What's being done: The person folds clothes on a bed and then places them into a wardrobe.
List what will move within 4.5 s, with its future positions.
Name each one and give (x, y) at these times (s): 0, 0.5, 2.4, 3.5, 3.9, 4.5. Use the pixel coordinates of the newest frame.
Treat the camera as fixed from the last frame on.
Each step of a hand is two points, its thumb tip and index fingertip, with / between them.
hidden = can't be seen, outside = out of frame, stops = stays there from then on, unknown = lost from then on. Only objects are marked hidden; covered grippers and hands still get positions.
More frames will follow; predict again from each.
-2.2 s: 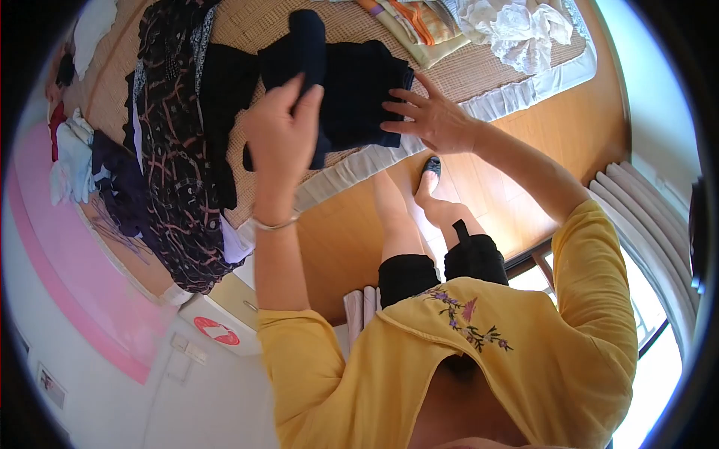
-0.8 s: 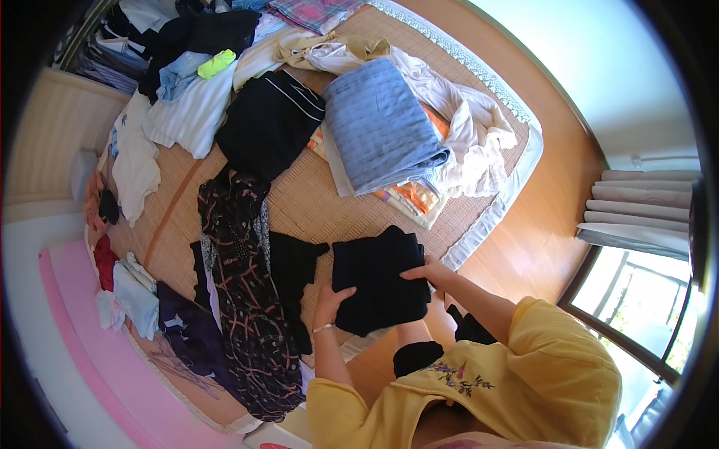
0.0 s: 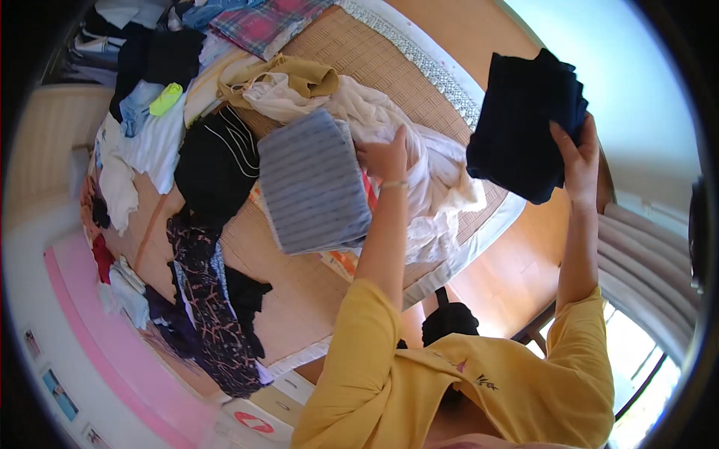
folded navy trousers: (526, 126) (510, 102) (248, 211) (381, 100) (384, 91) (160, 96)
white strappy dress: (416, 163) (387, 157) (224, 317) (200, 296) stops
left hand: (407, 125)/(361, 133) (392, 138)/(368, 126) (251, 399)/(249, 385) (288, 250)/(255, 239) (294, 253)/(253, 238) (293, 253)/(245, 236)
right hand: (555, 123)/(563, 106) (541, 85)/(543, 74) (183, 335)/(172, 316) (440, 111)/(439, 127) (435, 105)/(429, 105) (237, 98)/(252, 53)

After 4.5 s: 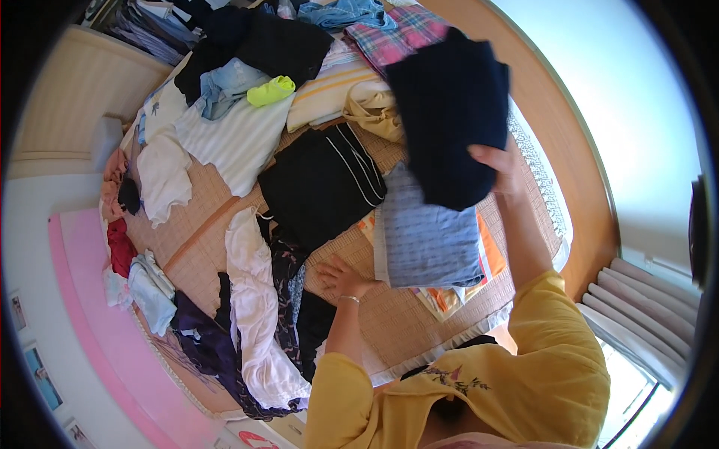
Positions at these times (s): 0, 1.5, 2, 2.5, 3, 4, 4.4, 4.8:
folded navy trousers: (452, 116) (312, 184) stops
pink plaid folded cloth: (393, 36) (402, 53) (525, 186) (529, 194) (529, 194) hidden hidden hidden
stack of blue striped and orange folded cloths: (433, 239) (433, 239) (433, 239) (434, 226) (447, 240) (557, 206) (532, 196) (531, 197)
left hand: (380, 282)/(330, 257) (376, 287)/(328, 259) (372, 285)/(325, 257) (404, 245)/(378, 237) (438, 279)/(413, 271) (530, 259)/(517, 228) (509, 225)/(496, 214) (514, 225)/(511, 225)
right hand: (475, 149)/(473, 107) (431, 60)/(434, 62) (559, 215)/(555, 208) (473, 230)/(470, 218) (476, 235)/(470, 223) (584, 237)/(570, 208) (552, 209)/(550, 200) (547, 213)/(539, 208)

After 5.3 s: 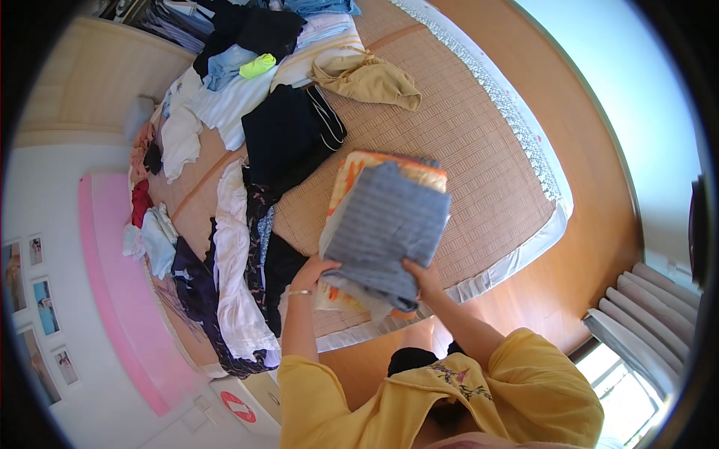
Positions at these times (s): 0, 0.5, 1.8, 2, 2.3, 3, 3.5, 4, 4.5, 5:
stack of blue striped and orange folded cloths: (385, 232) (375, 243) (369, 245) stops
blue sleeveless top: (320, 6) (320, 6) (320, 6) (320, 6) (320, 6) (325, 6) outside outside outside outside
left hand: (342, 263)/(343, 250) (388, 270)/(364, 249) (496, 109)/(487, 111) (466, 54)/(456, 57) (409, 3)/(401, 8) (353, 1)/(341, 3) outside outside outside outside
right hand: (408, 261)/(412, 251) (509, 266)/(506, 267) (633, 130)/(632, 130) (624, 106)/(623, 108) (580, 45)/(582, 45) outside outside outside outside outside

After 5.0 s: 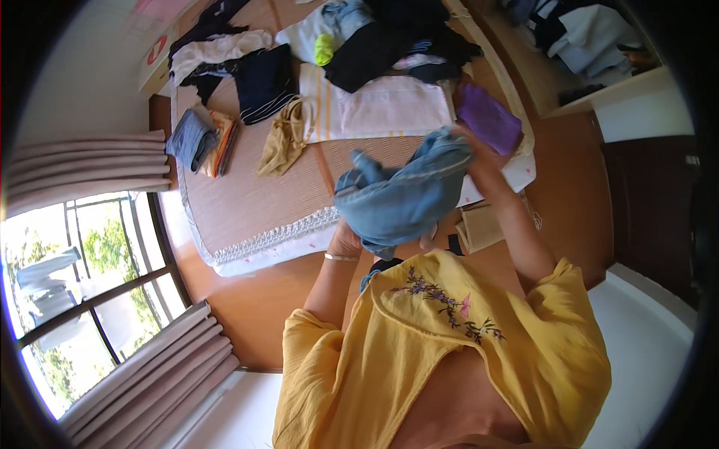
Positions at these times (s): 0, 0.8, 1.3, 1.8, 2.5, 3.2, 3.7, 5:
blue sleeveless top: (402, 193) (286, 208) (262, 179) (217, 215) (272, 151) (341, 161) (340, 154) (333, 142)
left hand: (361, 183)/(386, 176) (252, 236)/(238, 234) (227, 206)/(220, 205) (160, 215)/(162, 206) (226, 200)/(230, 194) (305, 144)/(305, 132) (308, 121)/(309, 114) (299, 158)/(300, 157)
right hand: (453, 151)/(440, 136) (408, 163)/(383, 164) (372, 132)/(373, 135) (343, 104)/(366, 87) (410, 142)/(391, 131) (368, 122)/(356, 115) (347, 95)/(336, 95) (384, 124)/(389, 125)

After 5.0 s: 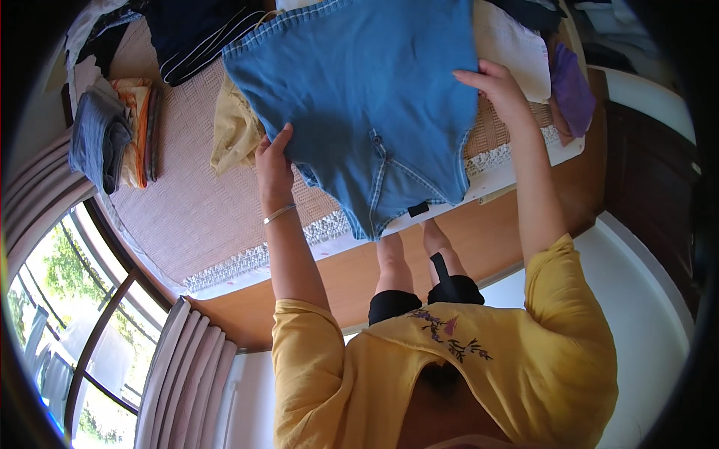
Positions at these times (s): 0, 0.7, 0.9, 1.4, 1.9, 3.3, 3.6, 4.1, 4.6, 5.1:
blue sleeveless top: (365, 101) (281, 157) (268, 202) (331, 170) (311, 195) (570, 106) (543, 88) (538, 108) (515, 201) (180, 267)
purple and brown folded cloths: (572, 90) (572, 90) (572, 90) (572, 90) (572, 90) hidden hidden hidden (571, 152) (142, 198)
left hand: (284, 128)/(284, 124) (111, 319)/(112, 310) (164, 339)/(161, 337) (296, 247)/(288, 250) (306, 253)/(304, 243) (592, 192)/(582, 157) (576, 156)/(555, 131) (561, 141)/(541, 124) (524, 244)/(505, 218) (191, 305)/(199, 282)
right hand: (456, 75)/(457, 75) (526, 31)/(520, 34) (479, 95)/(458, 70) (421, 150)/(433, 144) (342, 212)/(327, 192) (616, 119)/(599, 91) (583, 95)/(578, 76) (574, 113)/(559, 94) (563, 215)/(539, 176) (206, 286)/(166, 233)

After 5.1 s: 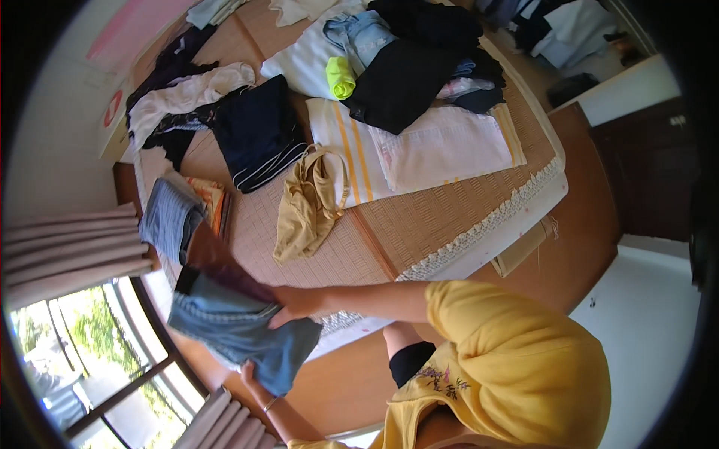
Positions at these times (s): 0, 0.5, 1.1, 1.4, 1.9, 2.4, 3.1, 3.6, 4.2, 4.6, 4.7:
blue sleeveless top: (245, 326) (255, 307) (247, 306) stops
purple and brown folded cloths: (225, 264) (253, 272) stops
small dark navy garment: (433, 25) (433, 25) (451, 28) (494, 20) (483, 61) (407, 148) (323, 239) (247, 221) (244, 227) stops
tan camisole: (308, 207) (308, 207) (308, 207) (308, 207) (308, 207) (308, 207) (308, 207) (305, 204) (337, 237) (450, 232) (466, 217)
left hand: (247, 361)/(255, 347) (252, 332)/(245, 328) (286, 262)/(268, 257) (395, 148)/(388, 138) (463, 101)/(449, 80) (382, 191)/(364, 173) (316, 273)/(298, 248) (248, 234)/(249, 232) (354, 253)/(306, 217) (409, 211)/(405, 162) (439, 177)/(435, 126)
right hand: (274, 328)/(245, 290) (320, 231)/(316, 215) (452, 43)/(448, 17) (512, 31)/(503, 28) (495, 83)/(480, 77) (428, 155)/(417, 139) (353, 229)/(340, 211) (308, 230)/(319, 222) (331, 203)/(319, 200) (456, 153)/(466, 104) (498, 203)/(508, 106)

